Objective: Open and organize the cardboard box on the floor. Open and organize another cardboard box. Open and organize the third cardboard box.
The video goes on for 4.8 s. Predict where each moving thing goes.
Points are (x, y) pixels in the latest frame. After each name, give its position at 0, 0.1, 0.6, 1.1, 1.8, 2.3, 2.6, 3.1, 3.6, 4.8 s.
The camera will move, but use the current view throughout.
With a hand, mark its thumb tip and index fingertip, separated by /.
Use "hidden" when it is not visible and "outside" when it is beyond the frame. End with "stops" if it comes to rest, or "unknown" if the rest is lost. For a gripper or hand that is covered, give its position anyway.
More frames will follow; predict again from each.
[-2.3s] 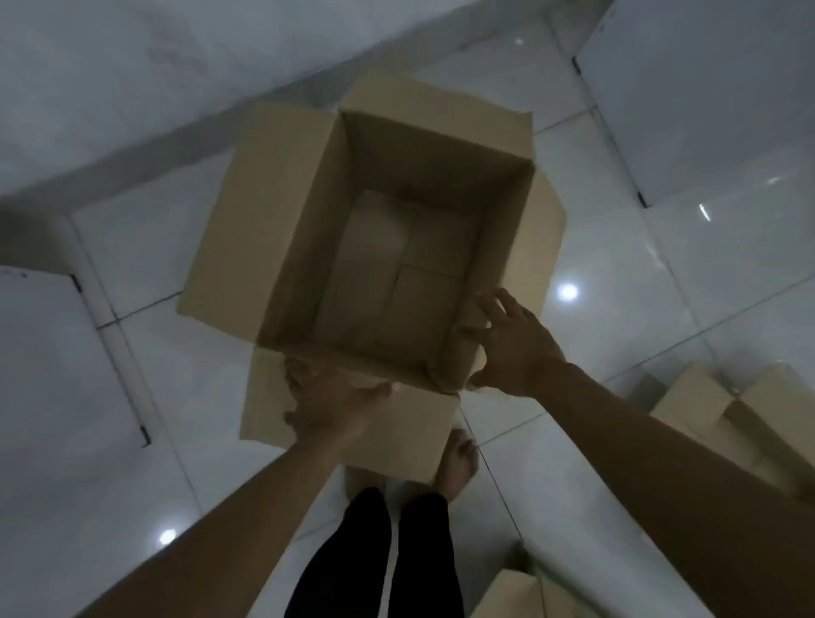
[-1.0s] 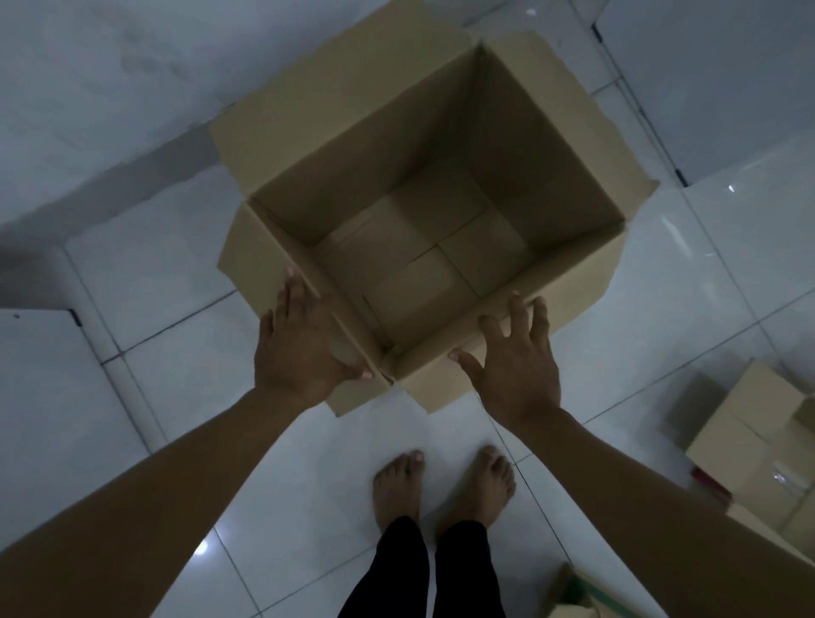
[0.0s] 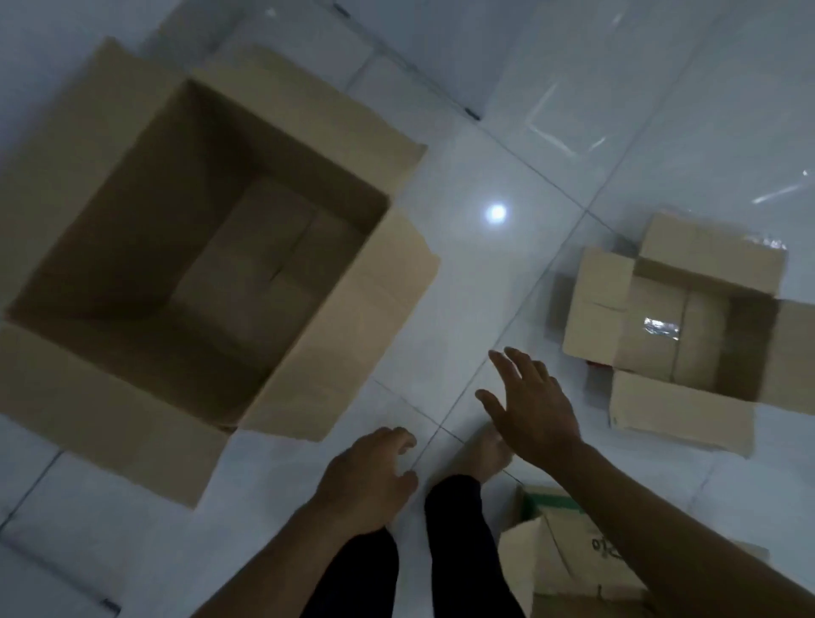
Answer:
plain medium cardboard box with tape: (681, 331) (681, 331) (681, 331) (615, 321) (578, 319) (560, 322) (552, 329) stops
small cardboard box with green Rio print: (586, 561) (586, 561) (586, 561) (586, 561) (586, 561) (586, 561) (586, 561) (586, 561) (619, 595) (614, 574)
left hand: (416, 468)/(416, 437) (450, 445)/(446, 423) (572, 327)/(554, 316) (560, 330)/(533, 314) (510, 357)/(485, 341) (494, 409)/(474, 367) (470, 424)/(453, 393) (541, 558)/(531, 537) (630, 615)/(616, 543) outside
right hand: (479, 388)/(494, 350) (532, 382)/(548, 351) (589, 344)/(619, 333) (566, 401)/(573, 394) (618, 417)/(645, 435) (625, 430)/(634, 431) (610, 455)/(625, 460) (628, 604)/outside outside outside

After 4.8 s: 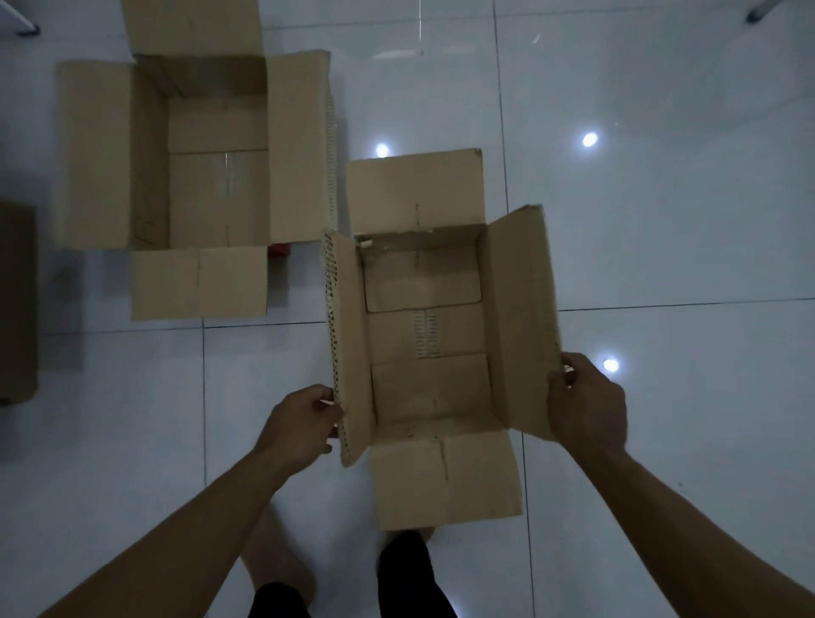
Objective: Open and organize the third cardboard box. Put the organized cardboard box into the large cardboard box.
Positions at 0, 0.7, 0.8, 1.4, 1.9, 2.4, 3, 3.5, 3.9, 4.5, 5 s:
plain medium cardboard box with tape: (204, 166) (204, 166) (204, 166) (204, 166) (204, 166) (160, 143) outside outside outside outside outside
small cardboard box with green Rio print: (430, 334) (433, 350) (288, 279) stops
left hand: (342, 404)/(346, 408) (330, 415)/(329, 422) (323, 406)/(319, 411) (104, 298)/(106, 296) (73, 222)/(23, 205) (31, 179)/(46, 163) outside outside outside outside outside
right hand: (560, 371)/(558, 359) (550, 424)/(570, 389) (532, 421)/(551, 384) (257, 283)/(279, 264) (270, 204)/(337, 187) (226, 179)/(233, 187) outside outside outside outside outside

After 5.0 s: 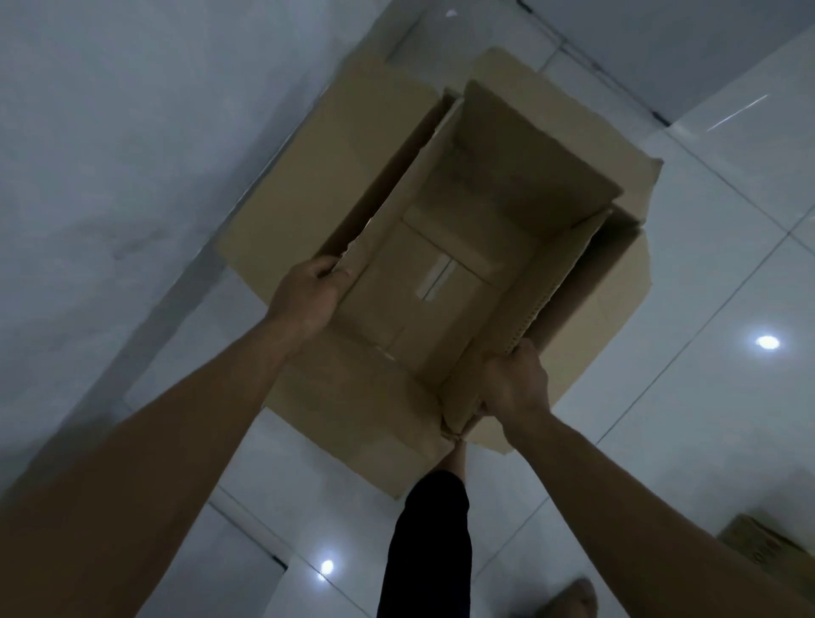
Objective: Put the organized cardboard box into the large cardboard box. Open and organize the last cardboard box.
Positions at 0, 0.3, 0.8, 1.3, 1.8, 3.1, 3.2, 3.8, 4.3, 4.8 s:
plain medium cardboard box with tape: (437, 274) (430, 280) (435, 277) (450, 292) stops
small cardboard box with green Rio print: (770, 554) (770, 554) (770, 554) (770, 554) (770, 554) outside outside (783, 522) (471, 308) (454, 305)
left hand: (354, 259)/(368, 262) (338, 261)/(346, 271) (339, 282)/(324, 282) (416, 378)/(426, 373) outside/(673, 609) outside outside outside (345, 277)/(333, 314) (390, 219)/(391, 274)
right hand: (495, 359)/(493, 352) (499, 370)/(486, 375) (467, 356)/(485, 366) (525, 414)/(537, 422) outside outside outside outside (724, 387)/(749, 413) (603, 343)/(614, 337)

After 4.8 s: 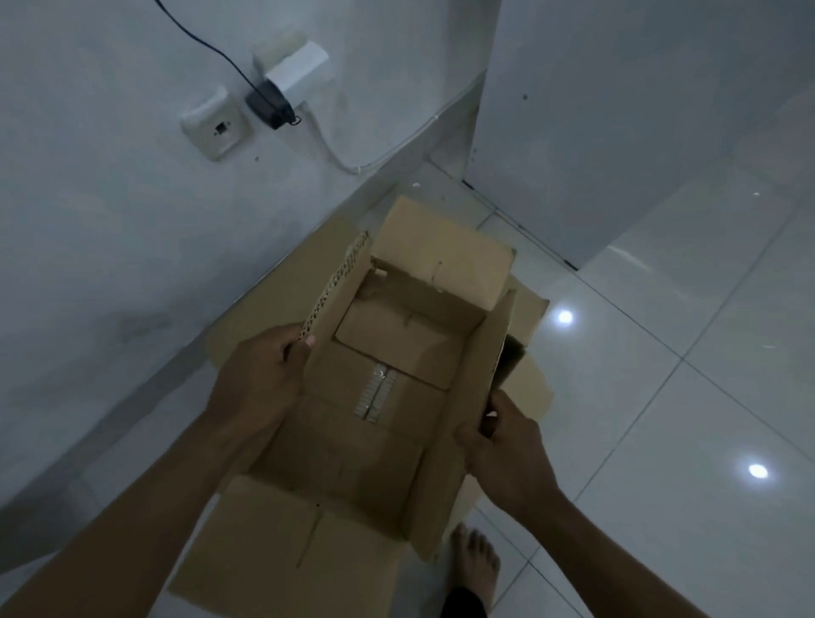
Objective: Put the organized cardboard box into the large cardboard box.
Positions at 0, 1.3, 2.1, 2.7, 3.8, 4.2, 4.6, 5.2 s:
large cardboard box: (287, 293) (287, 293) (287, 293) (287, 293) (287, 293) (287, 293) (354, 371) (357, 382)
small cardboard box with green Rio print: (376, 395) (386, 386) (386, 389) (382, 388) (384, 382) (376, 379) (364, 380) (366, 384)
left hand: (311, 331)/(302, 365) (319, 333)/(328, 327) (272, 446)/(264, 442) (275, 430)/(280, 423) (294, 370)/(295, 371) (306, 384)/(292, 368) (347, 477)/(336, 466) (322, 477)/(317, 522)
right hand: (458, 426)/(466, 422) (409, 440)/(420, 432) (440, 331)/(444, 303) (429, 338)/(436, 304) (450, 414)/(467, 408) (436, 415)/(449, 399) (427, 423)/(437, 402) (374, 275)/(381, 250)

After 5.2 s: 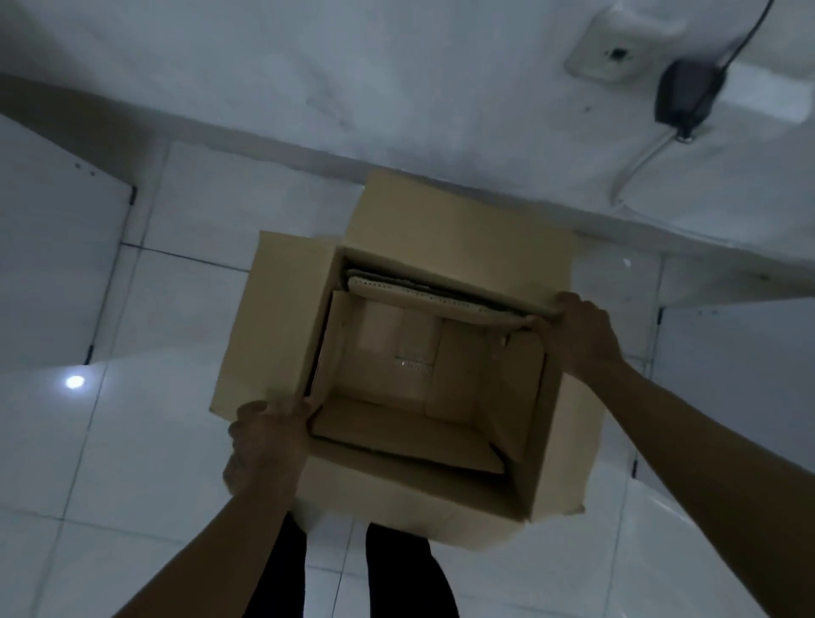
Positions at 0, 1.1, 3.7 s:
large cardboard box: (414, 370) (193, 290) (65, 128)
small cardboard box with green Rio print: (414, 370) (254, 300) (142, 171)
left hand: (312, 397)/(270, 409) (64, 349)/outside (56, 235)/(38, 224)
right hand: (532, 319)/(560, 305) (375, 141)/(420, 152) (227, 214)/(247, 193)

